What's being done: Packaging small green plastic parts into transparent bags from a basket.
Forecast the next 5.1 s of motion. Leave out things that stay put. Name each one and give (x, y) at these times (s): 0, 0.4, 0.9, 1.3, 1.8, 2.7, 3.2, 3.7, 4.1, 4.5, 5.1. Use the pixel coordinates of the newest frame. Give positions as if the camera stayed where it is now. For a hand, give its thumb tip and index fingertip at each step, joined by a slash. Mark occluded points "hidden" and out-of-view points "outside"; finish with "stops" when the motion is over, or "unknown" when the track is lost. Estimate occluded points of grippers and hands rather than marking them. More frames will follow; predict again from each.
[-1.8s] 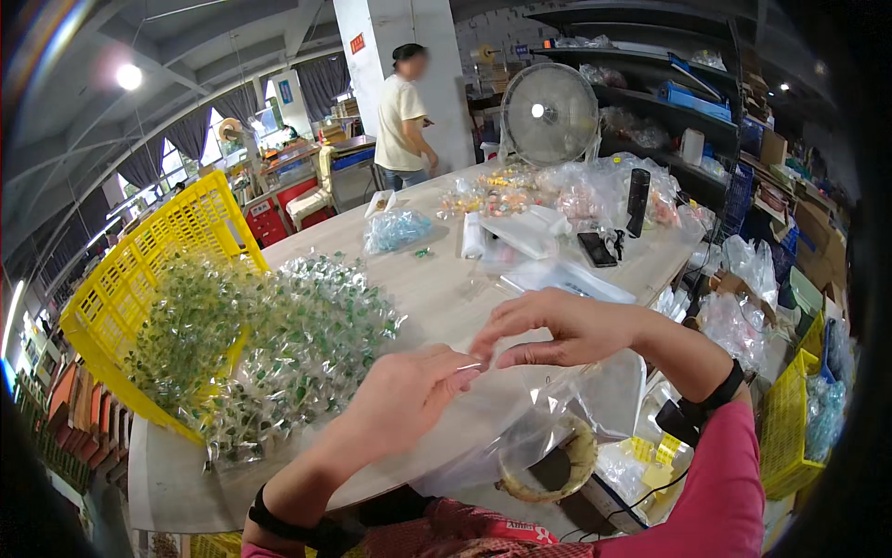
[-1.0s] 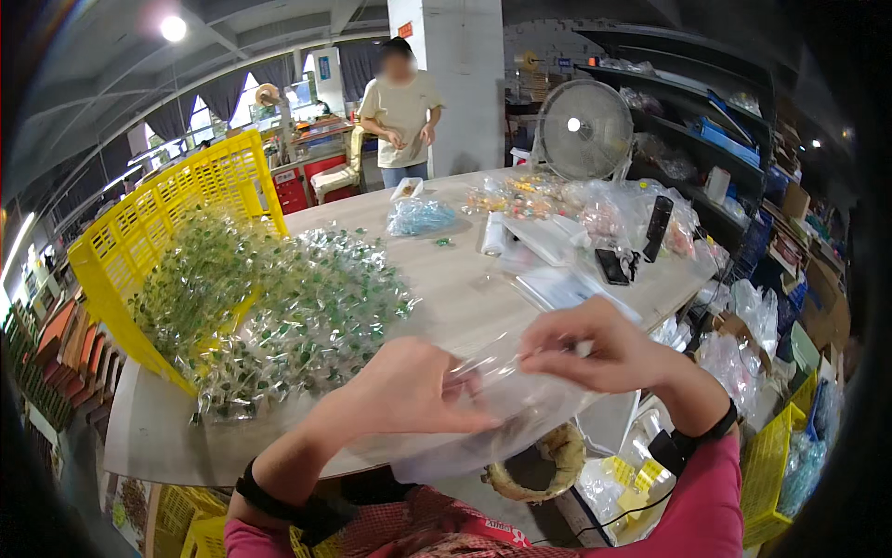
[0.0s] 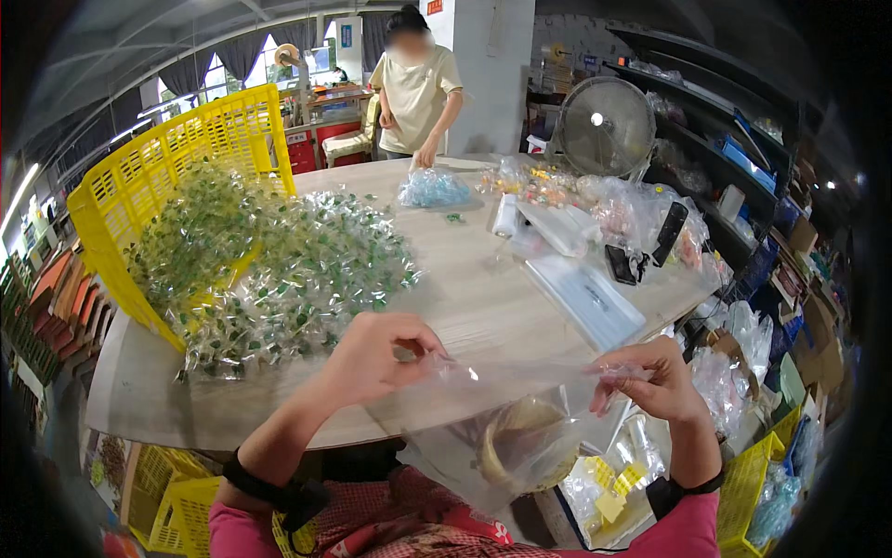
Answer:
large transparent plastic bag: (502, 418) (525, 411) (562, 408) (632, 454) (599, 512) (497, 494) hidden hidden hidden hidden (515, 511)
left hand: (445, 358)/(444, 350) (493, 357)/(482, 356) (517, 372)/(514, 360) (608, 496)/(629, 472) (530, 556)/(536, 548) (467, 490)/(470, 475) (513, 508)/(506, 503) (515, 508)/(512, 501) (527, 498)/(526, 490) (512, 496)/(505, 491) (500, 497)/(497, 488)
right hand: (608, 386)/(589, 370) (554, 447)/(546, 324) (587, 374)/(595, 376) (663, 386)/(672, 392) (634, 494)/(637, 487) (520, 499)/(510, 486) (537, 503)/(532, 495) (556, 500)/(553, 497) (555, 491)/(557, 491) (545, 491)/(550, 494) (534, 501)/(531, 497)

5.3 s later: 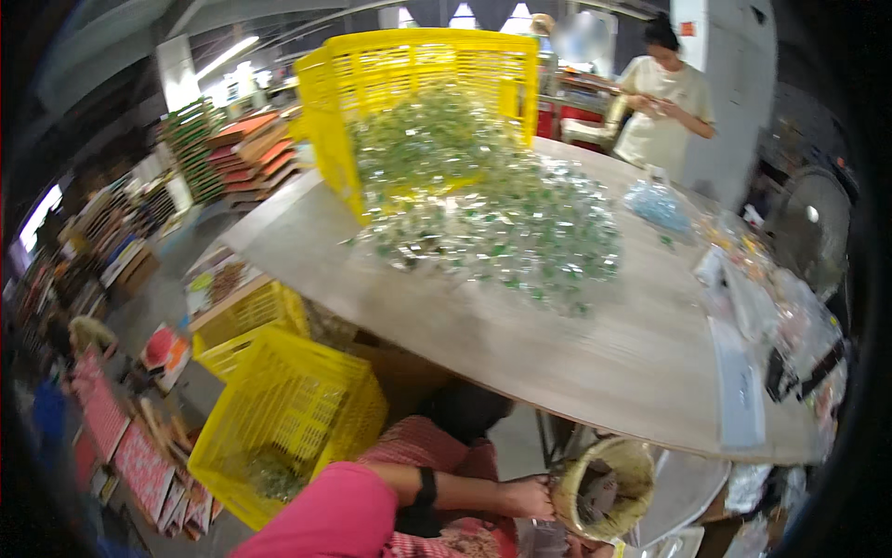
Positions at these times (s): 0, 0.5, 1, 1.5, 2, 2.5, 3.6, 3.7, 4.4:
large transparent plastic bag: (541, 536) (543, 525) (546, 513) (548, 500) (563, 537) hidden hidden hidden (564, 446)
left hand: (541, 516)/(546, 513) (552, 457)/(546, 444) (565, 464)/(575, 456) (579, 472)/(609, 445) (559, 490)/(563, 485) (578, 479)/(589, 463) (564, 277)/(563, 258) (559, 269)/(558, 249) (602, 390)/(624, 352)
right hand: (569, 542)/(569, 543) (616, 517)/(626, 500) (645, 501)/(651, 491) (628, 505)/(629, 499) (636, 522)/(635, 518) (680, 516)/(683, 497) (620, 304)/(629, 287) (625, 298)/(633, 283) (658, 381)/(670, 344)

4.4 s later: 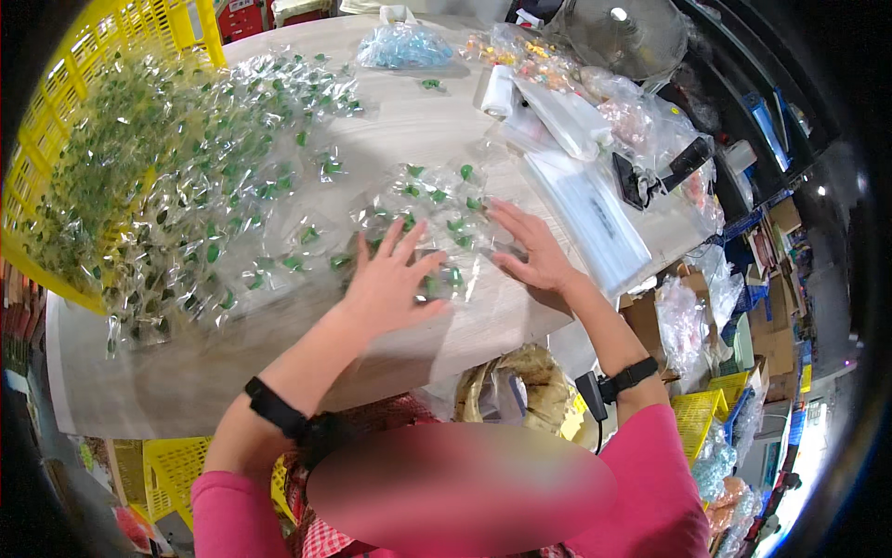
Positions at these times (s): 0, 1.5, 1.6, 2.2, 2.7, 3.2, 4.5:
bunch of wrapped green parts: (460, 248) (518, 399) hidden hidden hidden hidden hidden
bunch of wrapped green parts: (440, 188) (440, 188) (440, 188) (424, 186) (533, 309) hidden hidden
bunch of wrapped green parts: hidden (373, 258) (372, 258) (370, 260) (440, 256) (458, 270) (531, 386)
left hand: (440, 310)/(439, 253) (396, 302)/(391, 276) (394, 302)/(389, 276) (396, 307)/(390, 279) (447, 289)/(444, 258) (375, 293)/(385, 266) (270, 286)/(278, 254)
right hand: (497, 258)/(491, 212) (512, 413)/(511, 392) (514, 404)/(507, 375) (417, 208)/(414, 179) (522, 293)/(520, 298) (515, 333)/(507, 296) (511, 390)/(510, 379)

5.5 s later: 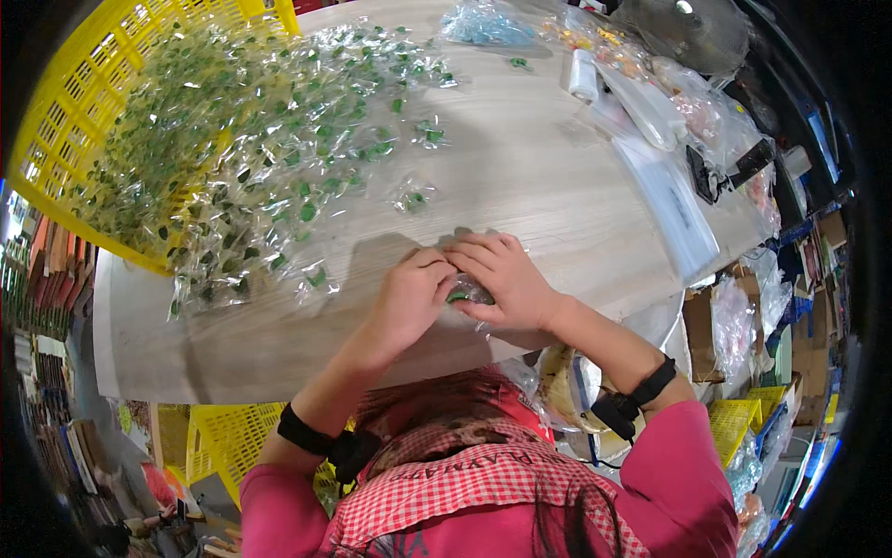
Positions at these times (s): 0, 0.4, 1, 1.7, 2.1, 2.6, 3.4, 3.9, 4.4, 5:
bunch of wrapped green parts: (467, 290) (561, 283) hidden hidden hidden hidden hidden hidden hidden hidden
bunch of wrapped green parts: hidden hidden (533, 175) (533, 175) (486, 139) (553, 199) hidden hidden hidden hidden
bunch of wrapped green parts: hidden hidden hidden hidden hidden (474, 211) (474, 211) (474, 211) (460, 237) (607, 356)
left hand: (451, 286)/(452, 271) (365, 194)/(341, 143) (484, 223)/(493, 175) (439, 228)/(442, 184) (441, 228)/(442, 185) (454, 237)/(459, 182) (410, 202)/(404, 160) (420, 214)/(423, 182) (418, 210)/(421, 181) (444, 194)/(455, 158)
right hand: (464, 308)/(449, 258) (558, 297)/(554, 272) (595, 372)/(590, 351) (555, 184)/(561, 181) (481, 162)/(476, 144) (542, 216)/(544, 197) (585, 372)/(578, 356) (484, 176)/(473, 159) (457, 261)/(447, 242) (593, 367)/(596, 356)

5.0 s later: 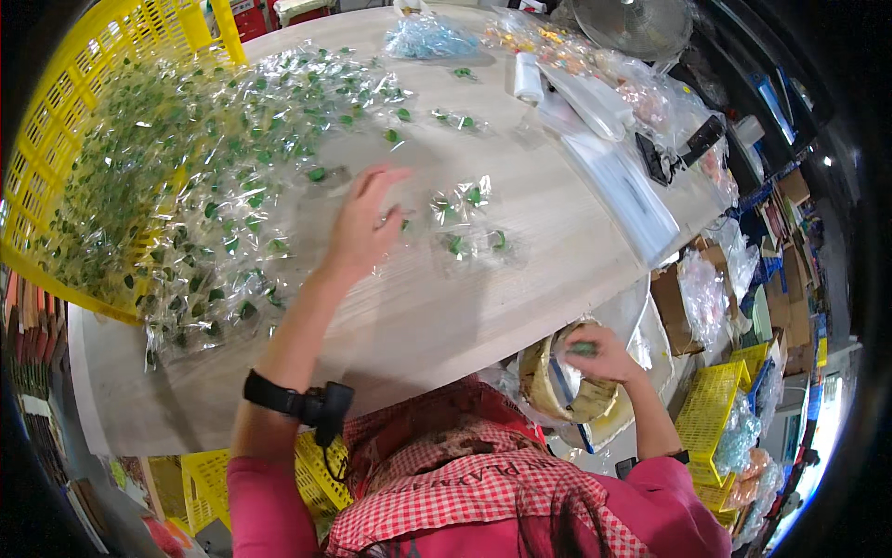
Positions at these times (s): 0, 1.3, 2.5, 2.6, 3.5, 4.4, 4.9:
bunch of wrapped green parts: (470, 223) (451, 238) (549, 299) (574, 326) hidden hidden hidden
bunch of wrapped green parts: hidden hidden (275, 297) (275, 297) (504, 231) (541, 296) hidden
left hand: (398, 213)/(406, 176) (396, 269)/(416, 242) (272, 321)/(254, 265) (273, 343)/(256, 290) (407, 290)/(406, 239) (355, 244)/(360, 200) (329, 256)/(340, 230)
right hand: (568, 360)/(570, 349) (460, 247)/(450, 211) (535, 300)/(542, 294) (554, 324)/(565, 322) (502, 248)/(495, 208) (530, 297)/(535, 286) (553, 365)/(543, 349)

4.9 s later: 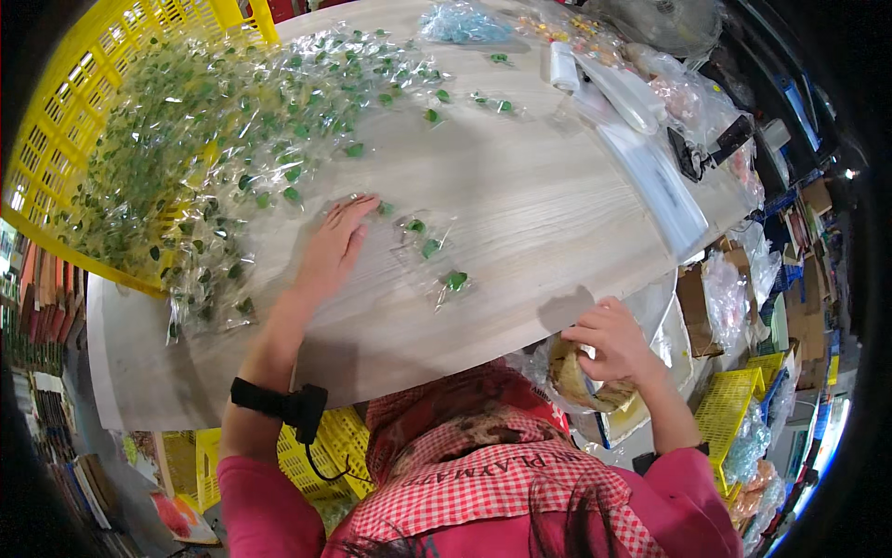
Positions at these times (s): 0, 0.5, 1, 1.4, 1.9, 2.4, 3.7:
bunch of wrapped green parts: (432, 255) (388, 250) (516, 261) (613, 331) hidden hidden hidden
left hand: (364, 231)/(376, 207) (357, 265)/(356, 243) (253, 265)/(214, 224) (391, 260)/(376, 203) (433, 249)/(437, 200) (461, 220)/(460, 188) (446, 212)/(449, 193)
right hand: (583, 351)/(574, 334) (389, 281)/(368, 228) (501, 267)/(504, 264) (594, 335)/(595, 336) (629, 258)/(624, 246) (544, 218)/(549, 175) (565, 147)/(556, 122)

